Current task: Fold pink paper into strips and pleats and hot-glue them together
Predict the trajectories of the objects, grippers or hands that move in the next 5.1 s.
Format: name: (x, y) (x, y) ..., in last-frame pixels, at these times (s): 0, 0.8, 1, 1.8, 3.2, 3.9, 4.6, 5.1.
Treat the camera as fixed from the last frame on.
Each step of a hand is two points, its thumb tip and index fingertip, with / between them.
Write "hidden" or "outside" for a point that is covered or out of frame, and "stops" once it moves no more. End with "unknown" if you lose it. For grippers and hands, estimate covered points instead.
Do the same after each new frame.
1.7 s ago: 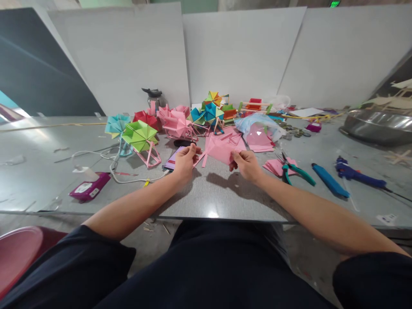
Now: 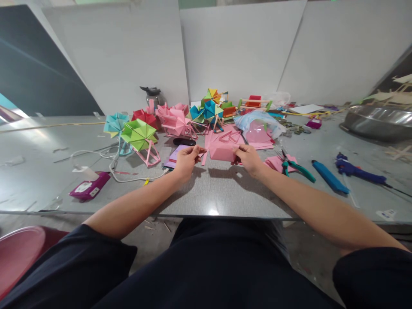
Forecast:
pleated pink paper bundle: (223, 152) (222, 152) (222, 152) (225, 166) (228, 171) (228, 179) (230, 169) (230, 169)
left hand: (202, 143)/(203, 150) (205, 146)/(198, 156) (204, 144)/(204, 152) (213, 162)/(212, 166) (218, 167)/(218, 170) (217, 161)/(215, 169) (222, 175)/(230, 156) (220, 176)/(229, 157)
right hand: (227, 148)/(233, 156) (227, 149)/(233, 157) (226, 148)/(233, 157) (223, 162)/(226, 163) (222, 167)/(224, 168) (217, 172)/(225, 176) (225, 154)/(230, 160) (224, 154)/(230, 161)

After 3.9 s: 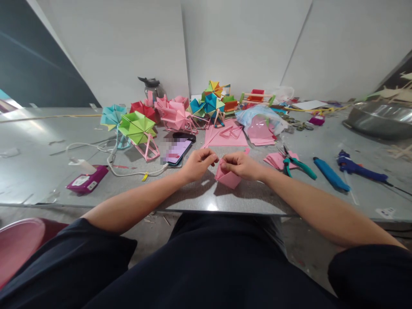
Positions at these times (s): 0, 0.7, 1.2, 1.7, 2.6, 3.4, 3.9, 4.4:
pleated pink paper bundle: (228, 175) (230, 164) (230, 164) (226, 172) (228, 169) (221, 155) stops
left hand: (217, 156)/(215, 164) (222, 171)/(230, 151) (220, 171)/(229, 153) (222, 176)/(232, 151) (223, 180)/(231, 149) (223, 166)/(218, 147) (224, 170)/(220, 154) (221, 165)/(216, 150)
right hand: (217, 167)/(225, 172) (226, 149)/(231, 155) (224, 149)/(230, 156) (220, 157)/(220, 162) (221, 154)/(223, 161) (233, 142)/(235, 149) (219, 165)/(220, 158) (226, 159)/(225, 151)

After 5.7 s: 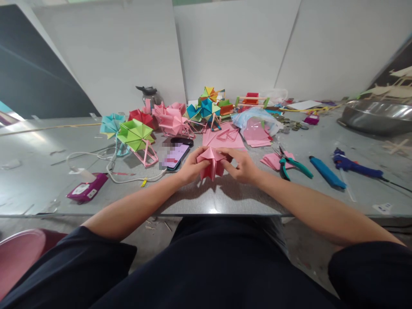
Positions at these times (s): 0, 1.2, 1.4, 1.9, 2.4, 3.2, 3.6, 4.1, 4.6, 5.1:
left hand: (212, 163)/(213, 154) (212, 170)/(217, 160) (211, 169)/(216, 159) (213, 168)/(216, 157) (213, 167)/(214, 156) (211, 160)/(215, 153) (207, 154)/(215, 153) (219, 163)/(217, 156) (209, 154)/(210, 151) (218, 162)/(218, 156)
right hand: (220, 163)/(213, 152) (221, 156)/(227, 161) (220, 159)/(226, 166) (214, 164)/(219, 167) (220, 163)/(226, 165) (215, 171)/(222, 166) (215, 165)/(222, 160) (214, 159)/(224, 157) (220, 150)/(230, 149) (217, 159)/(222, 153)

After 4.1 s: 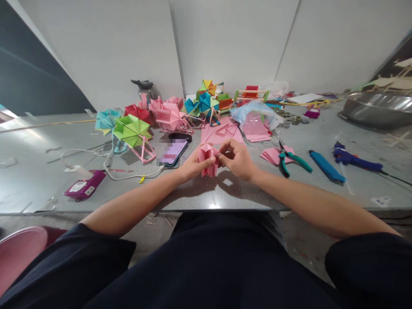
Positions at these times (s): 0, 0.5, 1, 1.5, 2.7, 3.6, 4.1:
pleated pink paper bundle: (208, 160) (214, 155) (216, 157) (214, 153) (200, 153) (198, 154) (206, 162)
folded pink paper piece: (271, 155) (271, 155) (271, 155) (271, 155) (269, 156) (252, 149) (218, 162)
left hand: (217, 158)/(216, 152) (207, 149)/(208, 147) (216, 157)/(216, 152) (211, 154)/(208, 149) (197, 140)/(207, 147) (192, 138)/(207, 147) (201, 148)/(219, 156)
right hand: (212, 154)/(222, 152) (218, 145)/(228, 145) (215, 154)/(221, 149) (215, 155)/(221, 141) (282, 162)/(280, 161) (258, 141)/(258, 131) (239, 157)/(239, 150)

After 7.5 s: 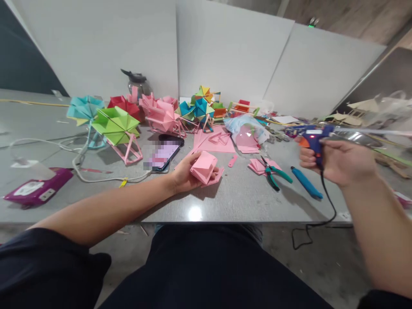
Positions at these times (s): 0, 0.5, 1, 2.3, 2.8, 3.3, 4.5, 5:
dark blue hot glue gun: hidden (235, 153) (234, 164) (236, 169) (239, 165) (237, 171) (247, 162) (249, 162)

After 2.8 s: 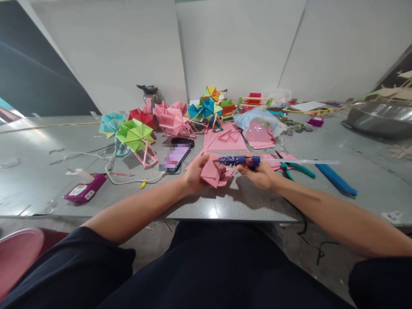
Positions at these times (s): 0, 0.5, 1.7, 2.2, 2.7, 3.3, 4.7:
pleated pink paper bundle: (212, 171) (210, 166) (211, 167) (211, 168) (209, 165) (208, 164) (207, 161)
folded pink paper piece: (225, 177) (220, 175) (224, 175) (226, 175) (223, 171) (222, 167) (219, 164)
dark blue hot glue gun: (241, 161) (239, 168) (247, 159) (249, 158) (251, 158) (247, 172) (241, 173)
left hand: (212, 156)/(221, 160) (207, 151)/(224, 156) (209, 151)/(220, 159) (209, 152)/(222, 159) (206, 148)/(219, 152) (204, 146)/(214, 153) (203, 147)/(213, 151)
right hand: (233, 167)/(240, 170) (232, 176)/(235, 178) (240, 165)/(238, 166) (238, 165)/(241, 167) (241, 164)/(247, 165) (239, 182)/(243, 182) (233, 182)/(239, 184)

